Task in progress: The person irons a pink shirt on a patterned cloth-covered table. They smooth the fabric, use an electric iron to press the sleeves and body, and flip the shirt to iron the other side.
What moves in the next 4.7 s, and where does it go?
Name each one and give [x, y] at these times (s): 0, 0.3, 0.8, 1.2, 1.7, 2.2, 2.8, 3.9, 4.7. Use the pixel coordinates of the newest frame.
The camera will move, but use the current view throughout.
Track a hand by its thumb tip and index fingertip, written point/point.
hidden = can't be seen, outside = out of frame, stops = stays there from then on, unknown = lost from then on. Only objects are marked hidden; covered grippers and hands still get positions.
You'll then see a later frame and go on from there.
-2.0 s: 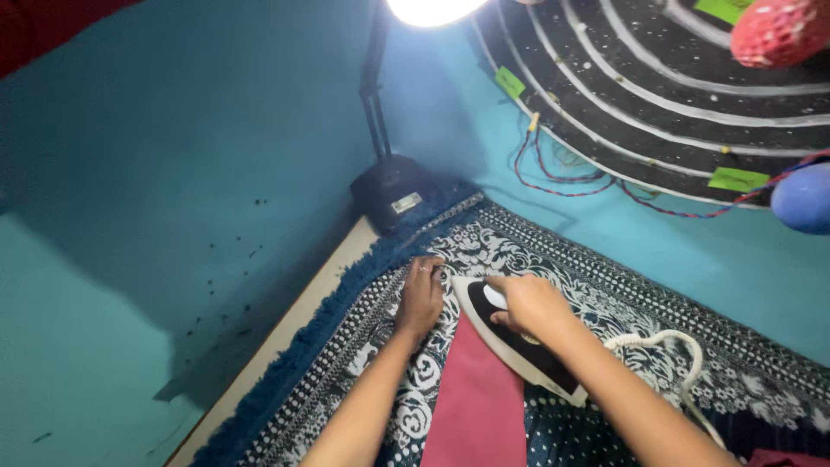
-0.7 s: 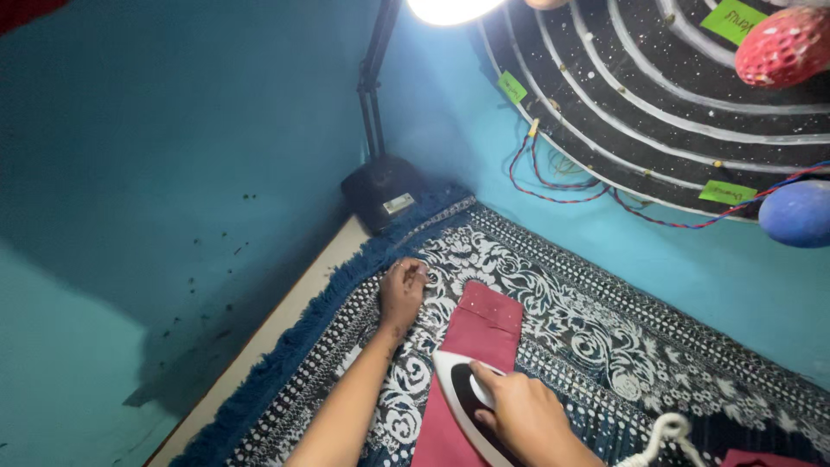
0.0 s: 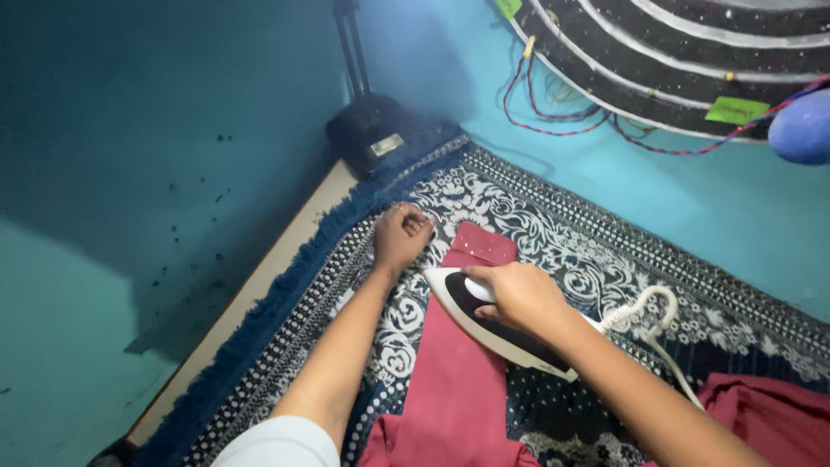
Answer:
white and black electric iron: [499, 322] [525, 396] [532, 309] [648, 272] [675, 324] [682, 318] stops
pink long-sleeved shirt: [456, 409] [456, 409] [456, 409] [456, 409] outside outside outside [498, 312] [490, 299]
left hand: [432, 222]/[420, 223] [429, 220]/[419, 223] [429, 216]/[421, 219] [439, 262]/[426, 256] [459, 318]/[445, 304] [525, 306]/[535, 289] [368, 436]/[369, 394] [395, 303]/[395, 302] [323, 399]/[289, 382]
right hand: [483, 320]/[467, 275] [505, 402]/[467, 368] [513, 303]/[501, 253] [641, 270]/[701, 244] [643, 334]/[751, 330] [544, 398]/[510, 321] [653, 131]/[667, 78] [526, 150]/[510, 131] [419, 339]/[399, 315]

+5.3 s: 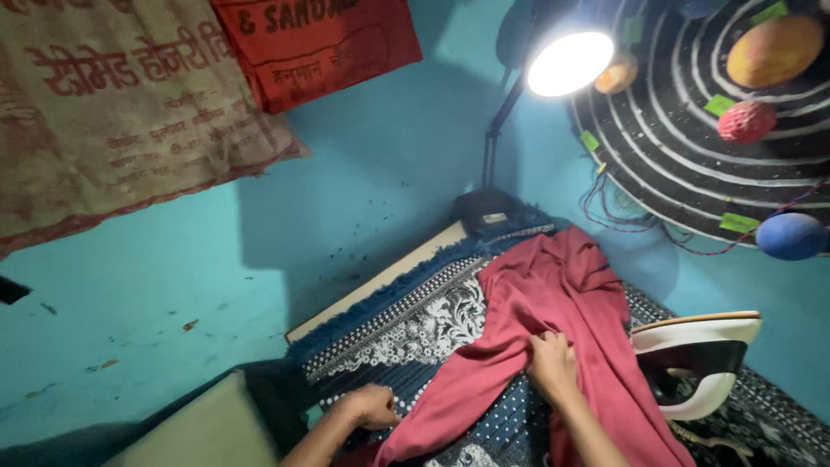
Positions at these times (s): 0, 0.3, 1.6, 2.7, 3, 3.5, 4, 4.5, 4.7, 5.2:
pink long-sleeved shirt: [558, 318] [561, 316] [564, 301] [568, 315] [567, 311] [572, 314] [565, 292] [551, 288] [551, 282] [583, 306]
left hand: [401, 408]/[389, 407] [491, 307]/[466, 312] [421, 359]/[426, 353] [419, 367]/[405, 329] [413, 384]/[416, 360] [402, 421]/[403, 407] [493, 272]/[494, 253] [525, 247]/[536, 235] [513, 259]/[519, 240] [404, 401]/[407, 375]
right hand: [533, 348]/[531, 338] [541, 320]/[536, 303] [462, 358]/[469, 359] [418, 382]/[431, 373] [416, 382]/[431, 360] [421, 459]/[418, 449] [543, 306]/[566, 283] [555, 288]/[566, 270] [557, 283]/[573, 265] [418, 406]/[429, 388]

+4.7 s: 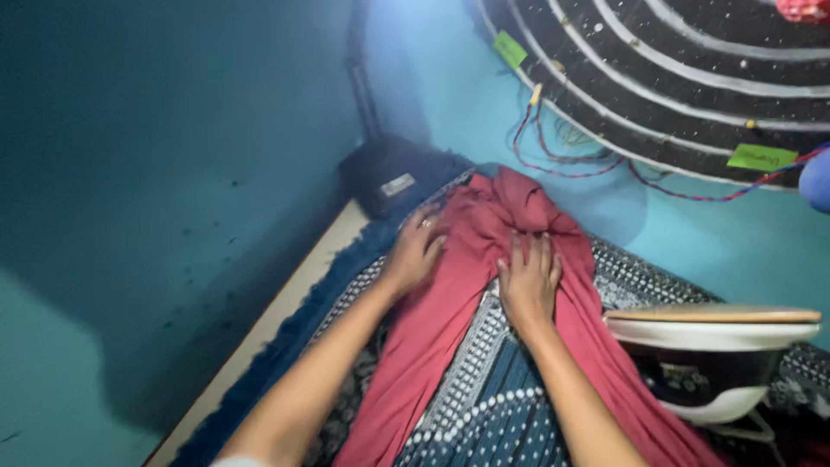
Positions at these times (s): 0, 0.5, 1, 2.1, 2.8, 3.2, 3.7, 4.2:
pink long-sleeved shirt: [493, 259] [547, 320] [555, 337] [549, 339] [568, 360] [561, 358] [559, 373] [489, 242]
left hand: [441, 243]/[443, 217] outside/[335, 456] outside/[332, 460] outside/[345, 466] outside/[386, 457] outside/[380, 458] outside outside/[435, 406]
right hand: [500, 260]/[516, 233] outside/[368, 466] [376, 440]/[392, 441] outside/[400, 448] outside outside outside [527, 463]/[534, 444]

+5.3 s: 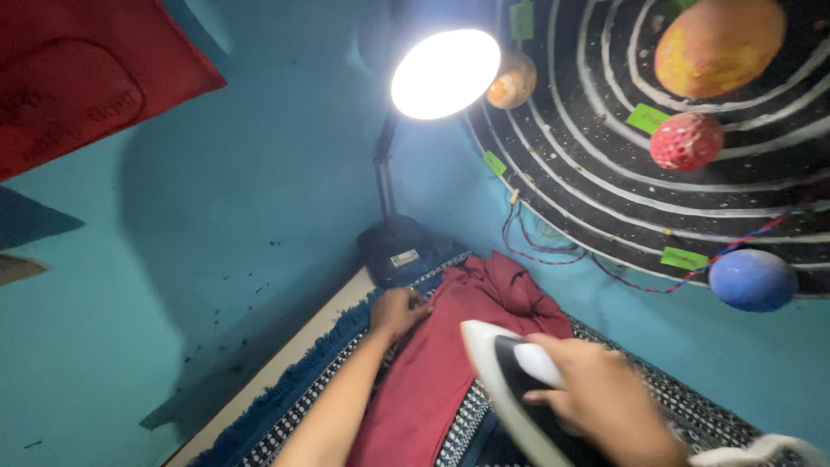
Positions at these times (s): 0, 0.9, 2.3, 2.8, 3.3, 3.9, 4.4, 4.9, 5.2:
white and black electric iron: [538, 396] [459, 393] [458, 379] [455, 392] [445, 405] [440, 442] outside outside outside
left hand: [430, 310]/[422, 306] [421, 313]/[419, 305] [397, 299]/[408, 295] [378, 358]/[370, 329] outside/[398, 464] outside outside outside outside
right hand: [526, 396]/[532, 338] [456, 387]/[476, 367] [449, 359]/[447, 317] [445, 376]/[437, 338] [433, 380]/[421, 343] [437, 418]/[415, 380] [428, 458]/[404, 414] outside/[389, 453] outside

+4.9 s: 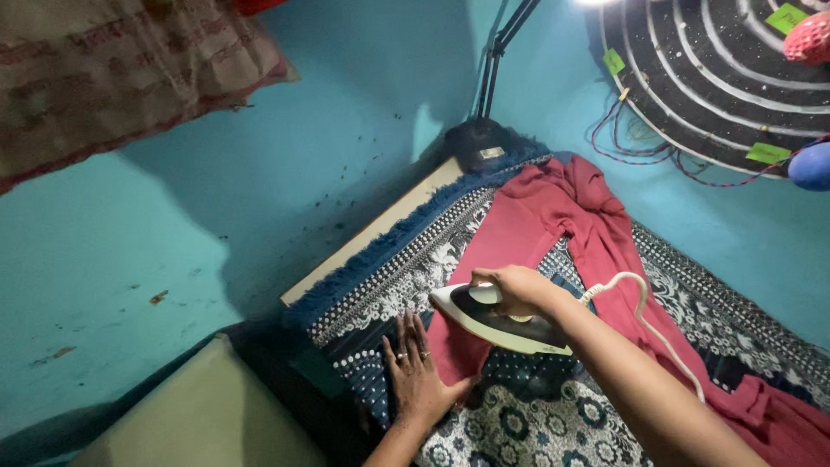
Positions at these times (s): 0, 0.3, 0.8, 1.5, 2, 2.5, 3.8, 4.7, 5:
white and black electric iron: [501, 320] [491, 346] [493, 353] [549, 265] [542, 317] [467, 377] [518, 267] [525, 289] [532, 274]
left hand: [479, 379]/[410, 317] [474, 383]/[399, 323] [466, 375]/[401, 321] [466, 400]/[426, 311] [464, 395]/[411, 313] [404, 403]/[365, 343] [456, 345]/[451, 300] [449, 328]/[431, 280] [445, 330]/[428, 281]
right hand: [491, 317]/[475, 283] [485, 342]/[467, 308] [485, 345]/[469, 313] [543, 256]/[532, 222] [532, 329]/[506, 296] [455, 373]/[429, 339] [508, 261]/[494, 232] [521, 286]/[505, 250] [526, 266]/[514, 231]

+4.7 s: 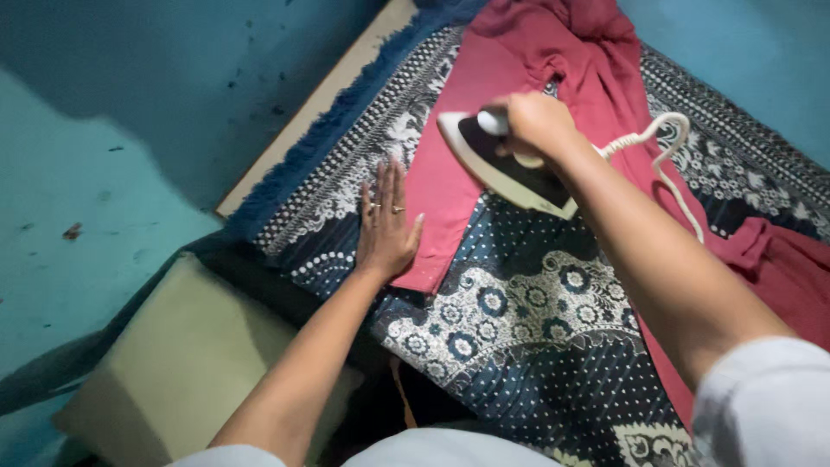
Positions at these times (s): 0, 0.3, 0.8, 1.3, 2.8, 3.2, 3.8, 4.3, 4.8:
white and black electric iron: [506, 162] [516, 142] [640, 261] hidden outside stops
pink long-sleeved shirt: [603, 110] [603, 110] [603, 110] [603, 110] [689, 226] [726, 263] [622, 301] [690, 373] outside
left hand: [423, 218]/[393, 165] [419, 221]/[390, 167] [449, 199]/[416, 141] [537, 150]/[555, 132] [558, 249]/[556, 247] [473, 201]/[482, 202] [397, 237]/[398, 242] [486, 290]/[520, 228] [648, 230]/[676, 160]
right hand: [506, 158]/[485, 114] [513, 131]/[497, 88] [619, 245]/[621, 185] outside [556, 185]/[570, 157] [468, 272]/[453, 245] [367, 396]/[346, 361] [713, 380]/[676, 336] outside

